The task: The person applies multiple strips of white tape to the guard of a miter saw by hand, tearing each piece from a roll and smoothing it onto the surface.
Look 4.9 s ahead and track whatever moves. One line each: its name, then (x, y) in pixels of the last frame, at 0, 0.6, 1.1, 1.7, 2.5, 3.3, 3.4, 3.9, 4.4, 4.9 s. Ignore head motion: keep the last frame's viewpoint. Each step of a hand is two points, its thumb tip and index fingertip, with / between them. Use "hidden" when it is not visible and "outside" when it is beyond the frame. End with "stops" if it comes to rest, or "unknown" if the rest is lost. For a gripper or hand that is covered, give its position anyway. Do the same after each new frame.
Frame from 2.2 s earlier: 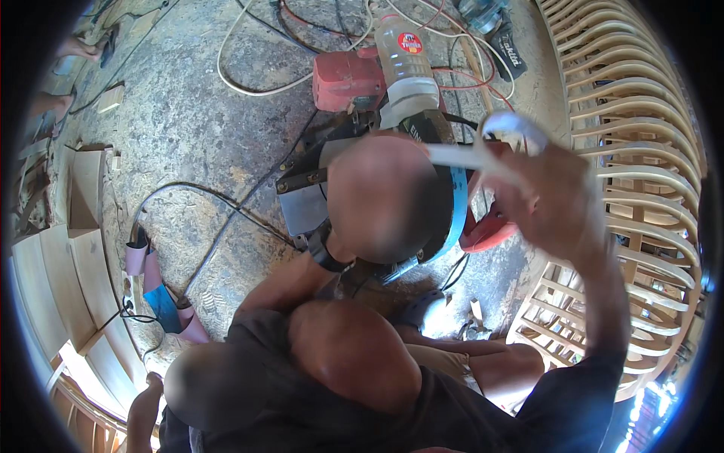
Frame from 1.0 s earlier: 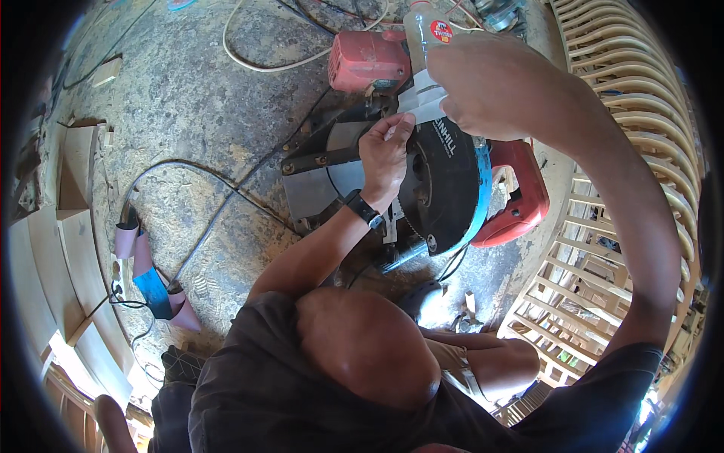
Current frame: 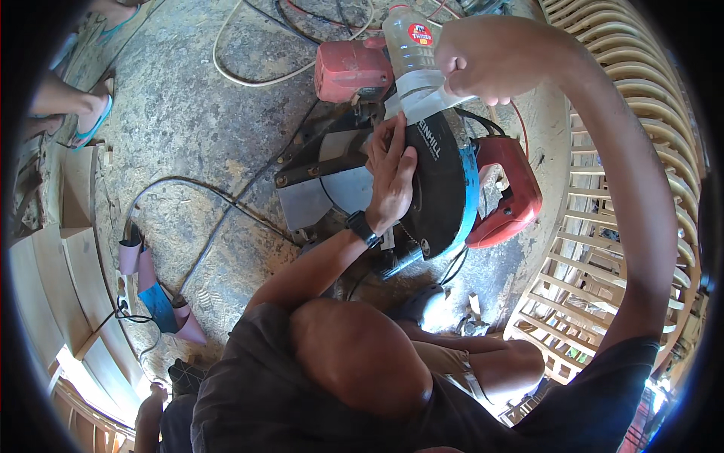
roll of white tape: hidden (481, 106) hidden hidden hidden (522, 139) (527, 139) (387, 196) (386, 195) (381, 179)
strip of white tape: (425, 105) (424, 104) (433, 92) (429, 94) (424, 107) stops
strip of white tape: hidden hidden hidden hidden hidden hidden hidden hidden (390, 136) (397, 122)
left hand: (412, 148)/(402, 117) (413, 150)/(390, 112) (428, 116)/(434, 94) (433, 118)/(435, 98) (409, 154)/(416, 107) (411, 144)/(400, 115) (410, 155)/(402, 125) (370, 165)/(368, 164) (390, 106)/(388, 103) (401, 93)/(397, 89)
right hand: (455, 84)/(472, 79) (455, 81)/(477, 75) (463, 103)/(460, 94) (465, 111)/(454, 100) (525, 135)/(524, 125) (536, 134)/(535, 119) (527, 154)/(532, 128) (379, 223)/(389, 156) (381, 214)/(377, 182) (378, 181)/(373, 161)

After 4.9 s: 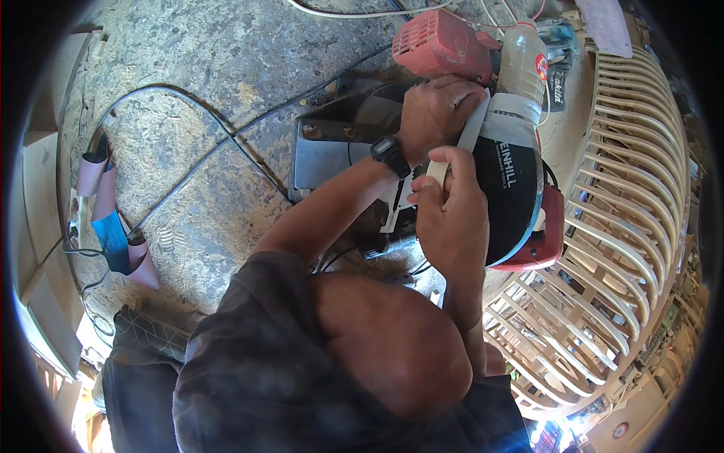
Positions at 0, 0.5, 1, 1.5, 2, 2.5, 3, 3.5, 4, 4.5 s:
roll of white tape: (439, 178) (441, 180) (441, 178) (445, 169) (458, 168) (460, 169) (455, 159) (449, 191) (439, 185) (371, 201)
strip of white tape: (472, 127) (479, 126) (478, 124) (481, 128) (487, 128) (491, 126) (493, 124) (493, 143) (488, 139) (483, 134)
left hand: (482, 99)/(477, 92) (484, 99)/(481, 92) (466, 121)/(478, 99) (455, 165)/(482, 114) (451, 169)/(483, 127) (463, 145)/(479, 129) (475, 136)/(471, 116) (481, 146)/(474, 121) (469, 139)/(467, 112) (474, 153)/(468, 104)
right hand: (436, 179)/(437, 156) (440, 178)/(440, 160) (438, 180)/(439, 158) (440, 175)/(444, 145) (426, 175)/(435, 147) (427, 177)/(441, 145) (443, 160)/(469, 140) (460, 155)/(449, 184) (459, 137)/(467, 134) (389, 178)/(397, 168)

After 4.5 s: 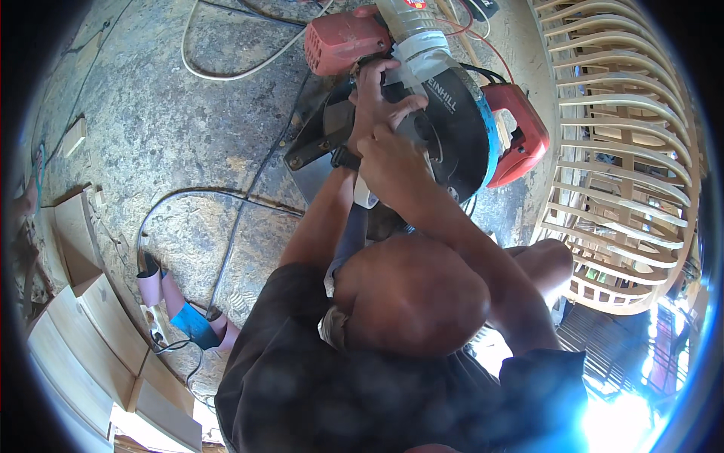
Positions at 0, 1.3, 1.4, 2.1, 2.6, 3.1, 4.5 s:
roll of white tape: (368, 188) (498, 255) (503, 254) (502, 252) (502, 248) (471, 230) (365, 178)
left hand: (426, 102)/(396, 67) (418, 89)/(385, 53) (419, 85)/(385, 54) (443, 119)/(398, 79) (410, 99)/(388, 77) (444, 176)/(434, 154) (354, 150)/(325, 127)
right hand: (371, 163)/(373, 152) (536, 260)/(521, 241) (539, 261)/(526, 242) (532, 252)/(524, 235) (533, 252)/(524, 229) (492, 233)/(489, 202) (365, 170)/(361, 156)

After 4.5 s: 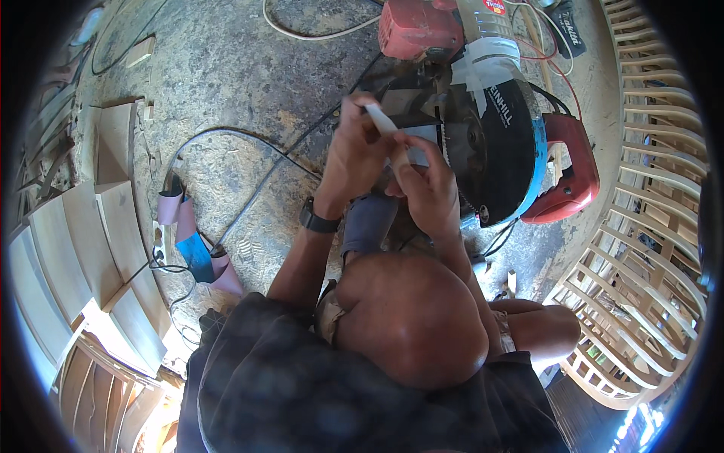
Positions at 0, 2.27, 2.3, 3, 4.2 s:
roll of white tape: (402, 168) (375, 160) stops
strip of white tape: (380, 118) (394, 96) (396, 95) (461, 79) (464, 79)
left hand: (398, 136)/(376, 105) (382, 81)/(384, 76) (387, 80)/(389, 75) (460, 64)/(457, 62) (462, 57)/(456, 75)
right hand: (402, 158)/(404, 144) (405, 116)/(411, 120) (408, 117)/(414, 121) (461, 101)/(465, 108) (464, 102)/(467, 110)

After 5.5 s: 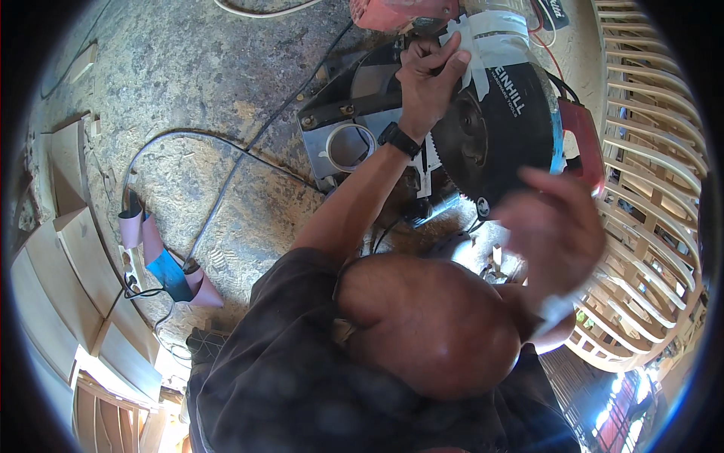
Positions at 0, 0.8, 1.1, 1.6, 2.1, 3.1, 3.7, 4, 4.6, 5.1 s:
black and red miter saw: (492, 131) (492, 131) (492, 131) (492, 131) (492, 131) (492, 131) (503, 136) (502, 127) (499, 148) (499, 148)
left hand: (470, 62)/(457, 39) (465, 83)/(468, 58) (455, 91)/(459, 78) (457, 86)/(463, 75) (483, 93)/(446, 47) (514, 118)/(469, 51) (435, 34)/(471, 60) (449, 28)/(492, 74) (410, 20)/(501, 93) (327, 149)/(306, 124)
right hand: (530, 206)/(526, 178) (619, 152)/(609, 136) (620, 151)/(610, 138) (617, 150)/(606, 137) (617, 149)/(608, 138) (617, 154)/(607, 139) (612, 170)/(590, 137) (598, 158)/(583, 132) (617, 252)/(629, 234) (358, 160)/(361, 157)

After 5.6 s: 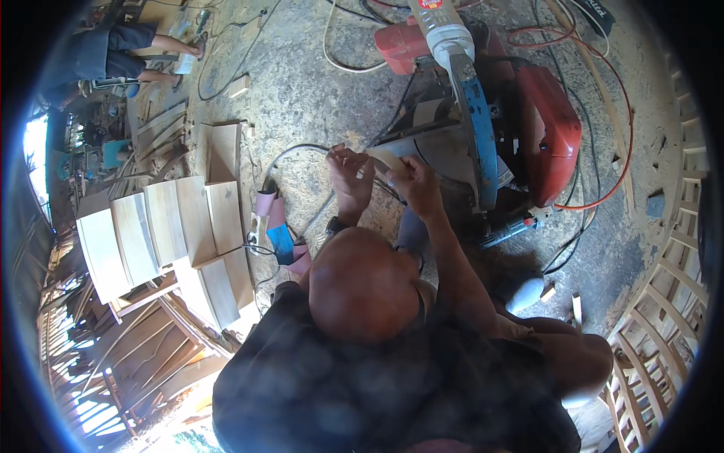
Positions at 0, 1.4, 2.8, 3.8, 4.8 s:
roll of white tape: (382, 166) (345, 145) (359, 152) (360, 152) (385, 150)
strip of white tape: hidden hidden (323, 133) (331, 142) (331, 145)
left hand: (369, 162)/(344, 143) (324, 138)/(323, 132) (351, 147)/(313, 123) (356, 142)/(311, 127) (353, 144)/(320, 138)
right hand: (389, 173)/(393, 163) (347, 152)/(346, 142) (352, 149)/(356, 147) (356, 148)/(360, 144) (358, 150)/(363, 147)

